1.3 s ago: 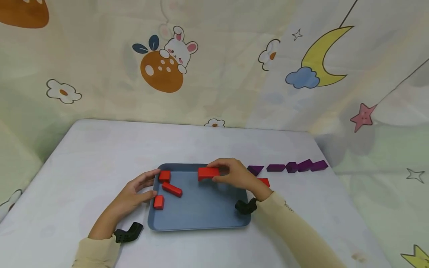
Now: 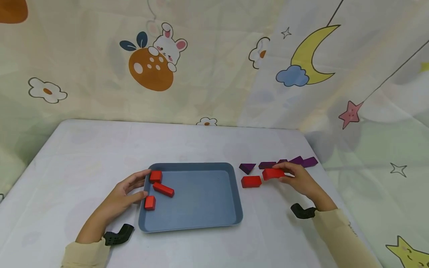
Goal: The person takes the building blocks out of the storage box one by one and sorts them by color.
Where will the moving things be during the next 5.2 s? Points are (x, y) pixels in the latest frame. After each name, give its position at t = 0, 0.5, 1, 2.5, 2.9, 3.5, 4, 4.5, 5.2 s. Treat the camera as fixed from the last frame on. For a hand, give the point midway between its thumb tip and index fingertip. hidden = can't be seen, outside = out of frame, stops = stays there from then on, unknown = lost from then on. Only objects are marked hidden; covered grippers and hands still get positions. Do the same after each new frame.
long thin red block: (164, 190) (164, 190) (164, 190) (164, 190) (163, 189) (185, 180) (222, 175) (253, 172) (285, 170)
right hand: (278, 175) (276, 178) (266, 170) (170, 191) (169, 191) (192, 178) (231, 173) (262, 172) (294, 168)

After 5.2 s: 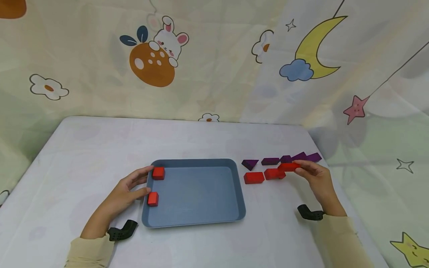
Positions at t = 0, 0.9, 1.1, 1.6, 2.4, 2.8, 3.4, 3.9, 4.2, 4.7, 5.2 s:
right hand: (297, 165) (303, 170) (303, 169) (296, 164) (262, 164) (243, 164) (210, 165) (188, 167) (178, 169) (164, 172) (159, 174)

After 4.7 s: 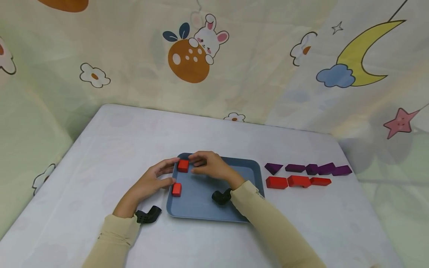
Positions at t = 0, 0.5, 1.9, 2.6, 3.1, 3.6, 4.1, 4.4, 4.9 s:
red cube block: (183, 166) (184, 166) (261, 169) (309, 175) (339, 178) (340, 181) stops
right hand: (191, 166) (186, 167) (265, 169) (312, 174) (344, 177) (344, 180) (349, 179) (340, 175) (313, 178)

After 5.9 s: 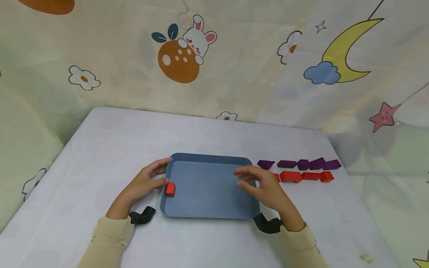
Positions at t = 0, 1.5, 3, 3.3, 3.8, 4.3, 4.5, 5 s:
small red block: (170, 189) (170, 188) (256, 185) (282, 185) (327, 176) (342, 174) (341, 176) (338, 176)
right hand: (238, 180) (173, 190) (258, 185) (285, 184) (329, 177) (347, 174) (347, 175) (344, 175)

